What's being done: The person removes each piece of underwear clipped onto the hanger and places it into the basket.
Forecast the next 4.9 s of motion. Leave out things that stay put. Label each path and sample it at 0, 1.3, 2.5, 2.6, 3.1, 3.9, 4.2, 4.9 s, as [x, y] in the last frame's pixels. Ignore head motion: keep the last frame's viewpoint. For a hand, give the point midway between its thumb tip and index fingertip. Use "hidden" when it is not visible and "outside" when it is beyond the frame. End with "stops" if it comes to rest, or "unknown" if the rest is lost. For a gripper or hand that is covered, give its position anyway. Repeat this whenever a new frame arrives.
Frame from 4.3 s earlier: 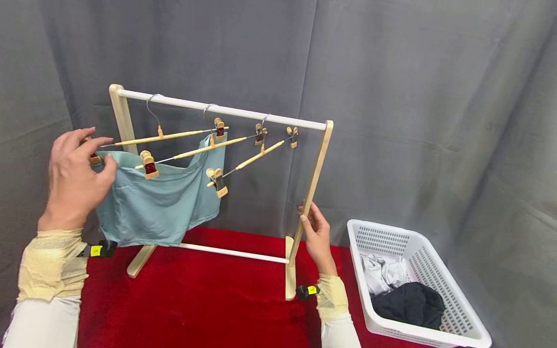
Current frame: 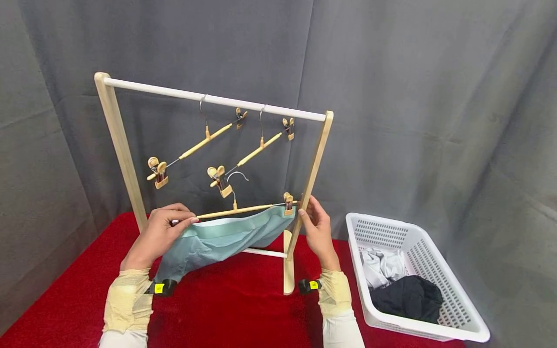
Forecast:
light teal underwear: [218, 242] [229, 251] [244, 254] [245, 254] [244, 256] [245, 257] [245, 261] [241, 268]
wooden clip hanger: [235, 211] [248, 220] [262, 221] stops
left hand: [203, 219] [212, 227] [226, 222] [227, 222] [225, 216] [227, 223] stops
right hand: [302, 202] [310, 205] [316, 214] stops

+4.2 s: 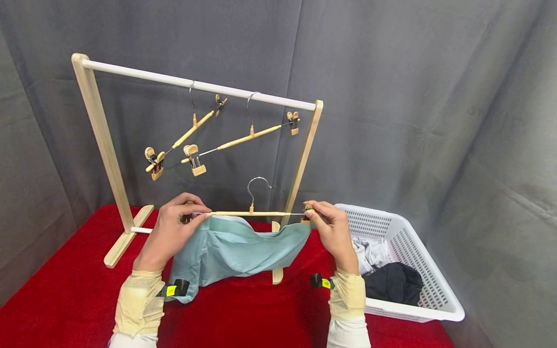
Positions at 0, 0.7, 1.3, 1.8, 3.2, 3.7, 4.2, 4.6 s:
light teal underwear: [233, 251] [231, 259] [231, 259] [234, 260] [232, 260] [231, 261] [225, 274] [225, 274]
wooden clip hanger: [252, 214] [253, 214] [254, 215] [262, 218] [266, 216] stops
right hand: [305, 208] [306, 208] [305, 208] [296, 216] [292, 218] stops

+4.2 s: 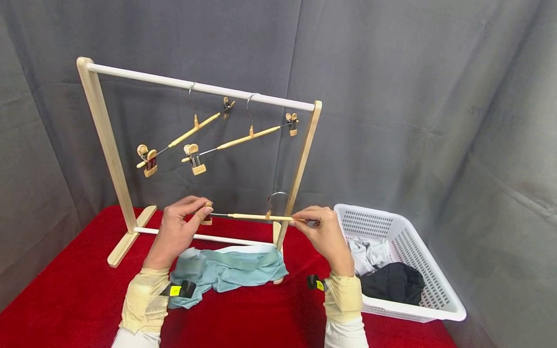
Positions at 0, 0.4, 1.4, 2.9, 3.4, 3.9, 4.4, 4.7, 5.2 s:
light teal underwear: [226, 271] [226, 271] [226, 271] [226, 271] [226, 271] [226, 271] [213, 277] [217, 280] [225, 275]
wooden clip hanger: [266, 217] [267, 217] [260, 222] [252, 220] [251, 219] [250, 220] [247, 218] stops
left hand: [218, 206] [218, 204] [228, 215] [225, 226] [224, 224] [224, 225] [220, 224] stops
right hand: [292, 219] [293, 219] [286, 222] [281, 224] [242, 246] [217, 265] [226, 275] [233, 270] [242, 250]

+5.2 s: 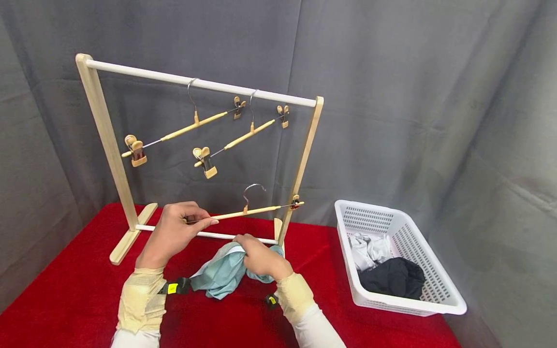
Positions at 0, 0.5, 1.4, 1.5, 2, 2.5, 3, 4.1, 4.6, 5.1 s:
light teal underwear: [228, 271] [236, 265] [270, 255] [271, 254] [277, 252] [301, 250] [342, 235] [386, 245] [388, 260] [389, 270]
right hand: [243, 247] [242, 246] [269, 240] [272, 239] [281, 233] [307, 229] [348, 215] [393, 221] [390, 243] [391, 259]

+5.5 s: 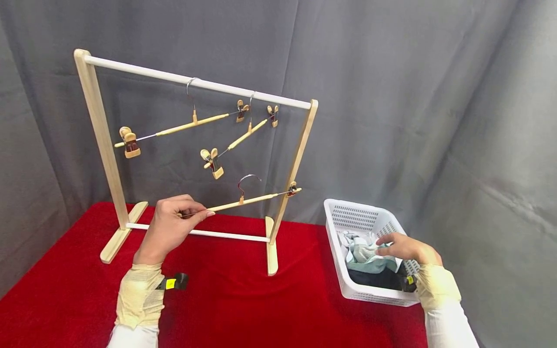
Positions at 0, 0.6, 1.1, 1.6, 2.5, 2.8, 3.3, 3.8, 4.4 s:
wooden clip hanger: [241, 203] [238, 200] [234, 199] [229, 198] [224, 198] [222, 203] [198, 205] [151, 193] [117, 151]
left hand: [215, 213] [213, 211] [208, 211] [202, 210] [199, 210] [198, 212] [175, 215] [124, 206] [95, 168]
right hand: [372, 246] [356, 217] [311, 207] [290, 193] [285, 196] stops

